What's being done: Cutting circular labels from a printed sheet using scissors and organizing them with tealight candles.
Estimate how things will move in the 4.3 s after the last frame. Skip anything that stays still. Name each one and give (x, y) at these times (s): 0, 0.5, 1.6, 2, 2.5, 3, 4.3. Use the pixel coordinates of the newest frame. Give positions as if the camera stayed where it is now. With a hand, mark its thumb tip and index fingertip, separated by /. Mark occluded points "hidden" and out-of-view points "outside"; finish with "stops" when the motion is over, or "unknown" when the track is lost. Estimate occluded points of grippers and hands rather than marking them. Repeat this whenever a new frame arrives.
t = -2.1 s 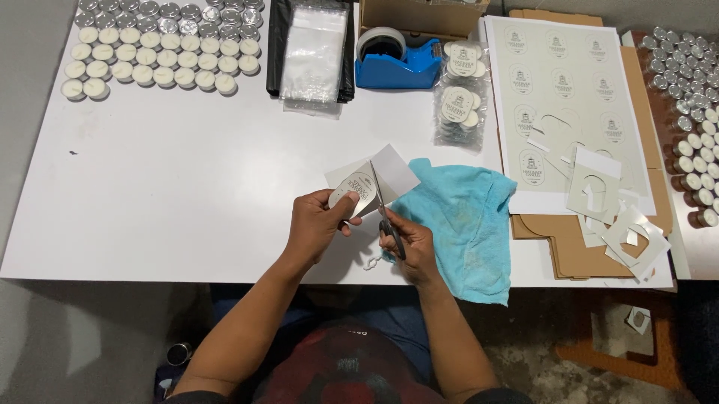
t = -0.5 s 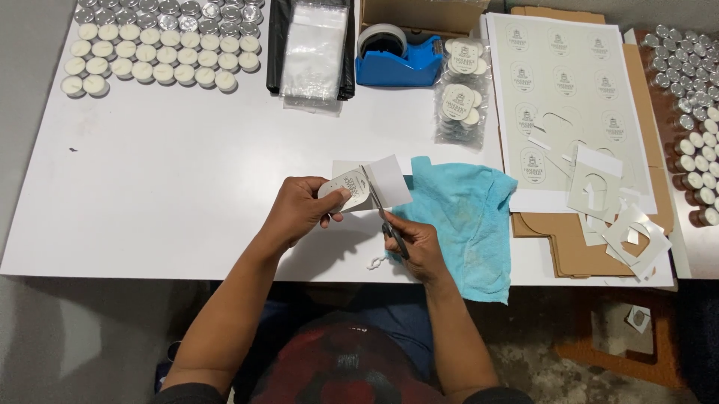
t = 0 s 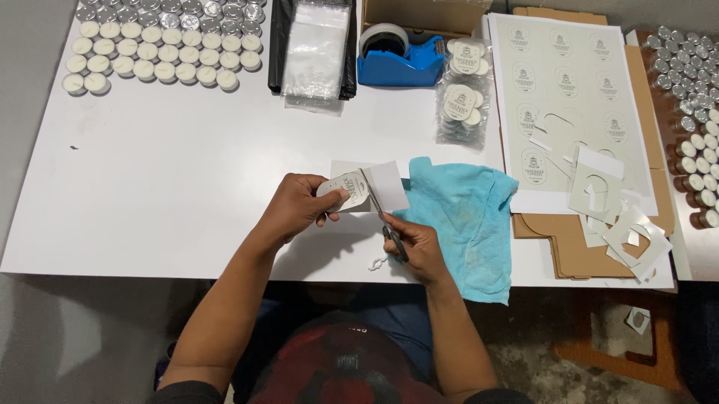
label sheet offcut: (374, 185) (375, 183) (370, 193) (370, 190) (370, 188) (369, 191) (359, 204)
right hand: (380, 244)/(382, 214) (378, 249)/(388, 201) (384, 246)/(383, 212) (384, 243)/(384, 210) (382, 243)/(385, 209) (385, 243)/(385, 210) (381, 250)/(379, 218)

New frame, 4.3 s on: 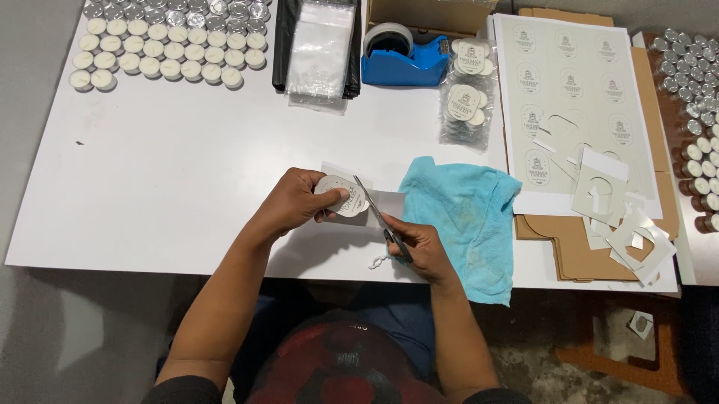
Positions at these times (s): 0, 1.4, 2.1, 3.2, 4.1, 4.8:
black-handled scissors: (380, 218) (573, 176) (566, 181) stops
oval printed label: (342, 195) (304, 147) (304, 149) (216, 115) (328, 153) (431, 112)
label sheet offcut: (363, 201) (355, 201) (350, 198) (470, 131) (645, 240) (645, 240)
left hand: (343, 195)/(342, 196) (297, 152)/(291, 135) (297, 156)/(288, 133) (216, 126)/(215, 120) (321, 160)/(309, 143) (328, 162)/(318, 141)
right hand: (384, 248)/(383, 215) (577, 194)/(568, 194) (369, 222)/(367, 165) (501, 147)/(524, 135) (419, 161)/(417, 157) (446, 127)/(445, 128)

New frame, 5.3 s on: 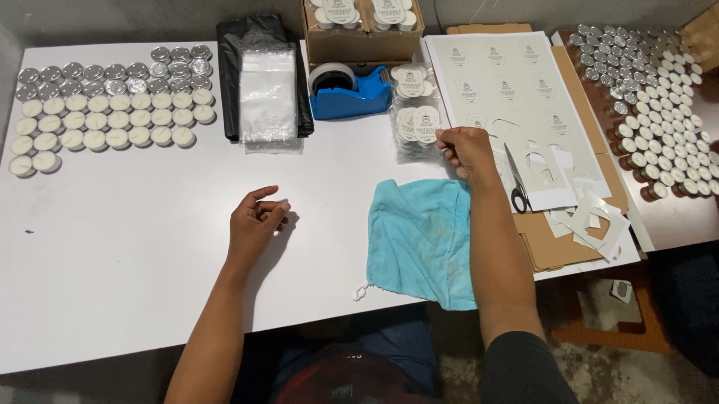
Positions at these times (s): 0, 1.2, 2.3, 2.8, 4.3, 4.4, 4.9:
white tealight candle: (46, 162) (46, 162) (46, 162) (46, 162) (39, 165) (46, 167) (121, 183)
left hand: (287, 207)/(277, 191) (284, 208)/(278, 194) (268, 203)/(266, 192) (235, 202)/(233, 196) (62, 169)/(47, 167) (63, 169)/(47, 165) (130, 184)/(106, 175)
right hand: (438, 135)/(440, 137) (413, 131)/(412, 116) (435, 199)/(433, 192) (430, 213)/(429, 209) (417, 221)/(418, 215) (412, 221)/(414, 216) (385, 211)/(390, 200)

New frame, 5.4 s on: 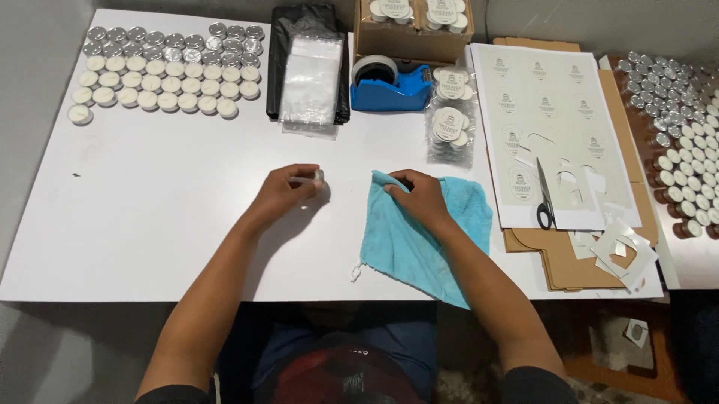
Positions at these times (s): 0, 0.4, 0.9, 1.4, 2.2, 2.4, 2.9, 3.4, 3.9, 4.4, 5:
turquoise cloth: (427, 233) (412, 234) (409, 232) (406, 233) (409, 233) (408, 233) (409, 235) (445, 241) (449, 241) (458, 235) (460, 227)
white tealight candle: (318, 177) (346, 197) (344, 202) (342, 198) (345, 204) (344, 198) (342, 190) (345, 184) (377, 142) (389, 129) (389, 129)
left hand: (323, 187)/(319, 170) (355, 204)/(354, 189) (346, 209)/(347, 192) (342, 203)/(342, 186) (343, 206)/(347, 199) (345, 203)/(346, 193) (348, 200)/(341, 180) (349, 198)/(337, 173) (380, 152)/(371, 123) (381, 151)/(373, 127) (158, 144)/(142, 139)
right hand: (391, 188)/(388, 178) (361, 196)/(353, 192) (352, 207)/(343, 188) (353, 205)/(342, 193) (354, 200)/(344, 190) (357, 197)/(347, 186) (357, 203)/(345, 191) (397, 204)/(389, 200) (404, 201)/(395, 197) (434, 183)/(429, 175) (437, 182)/(433, 171)

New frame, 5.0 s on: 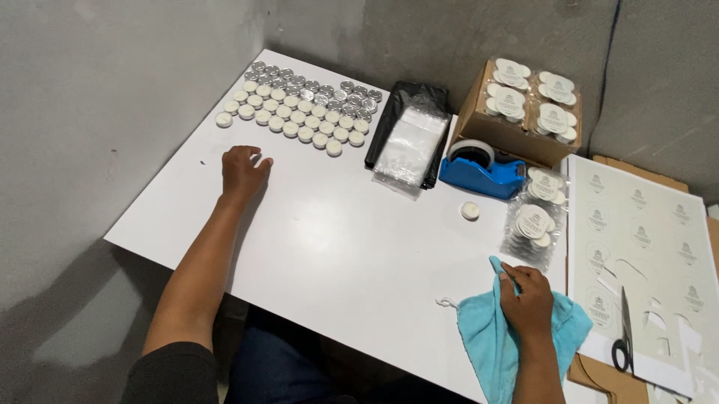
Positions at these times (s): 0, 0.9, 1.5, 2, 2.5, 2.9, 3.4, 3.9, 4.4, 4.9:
turquoise cloth: (519, 333) (515, 306) (509, 317) (496, 335) (470, 303) stops
white tealight candle: (224, 119) (223, 121) (293, 165) (386, 210) (415, 236) (413, 245) (413, 247) (415, 248) (417, 235) (417, 238)
left hand: (271, 161)/(260, 153) (229, 122)/(215, 120) (299, 171)/(292, 165) (385, 224)/(385, 208) (410, 247)/(417, 230) (412, 251)/(416, 237) (410, 256)/(418, 239) (411, 261)/(417, 242) (414, 238)/(417, 224) (419, 248)/(417, 233)
right hand: (505, 277)/(504, 265) (504, 273)/(503, 263) (486, 279)/(482, 267) (456, 276)/(451, 265) (439, 240)/(435, 230) (424, 250)/(419, 243) (429, 245)/(421, 234) (432, 245)/(422, 235) (427, 249)/(422, 238) (429, 247)/(426, 240)

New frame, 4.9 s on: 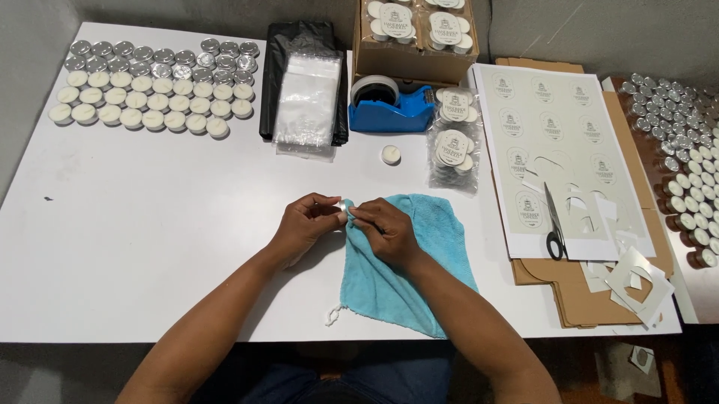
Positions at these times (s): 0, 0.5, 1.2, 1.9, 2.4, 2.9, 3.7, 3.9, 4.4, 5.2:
turquoise cloth: (407, 260) (407, 259) (419, 270) (438, 263) (439, 262) (439, 258) (433, 256) (436, 256) (435, 265) (421, 259)
white tealight candle: (342, 208) (342, 208) (358, 201) (372, 149) stops
white tealight candle: (218, 128) (218, 128) (218, 128) (218, 128) (218, 128) (218, 128) (221, 128) (229, 136) (280, 169) (349, 208)
left hand: (346, 218)/(341, 202) (339, 214)/(339, 199) (360, 215)/(358, 190) (373, 156)/(366, 136) (349, 177)/(341, 157) (236, 155)/(227, 146) (230, 133)/(213, 126) (234, 140)/(215, 131) (287, 179)/(273, 165) (349, 220)/(347, 203)
right hand: (355, 217)/(348, 211) (352, 220)/(346, 218) (365, 234)/(358, 226) (397, 213)/(392, 209) (402, 208)/(398, 201) (402, 212)/(397, 203) (399, 211)/(394, 202) (399, 208)/(392, 202) (396, 211)/(391, 203) (370, 217)/(366, 212)

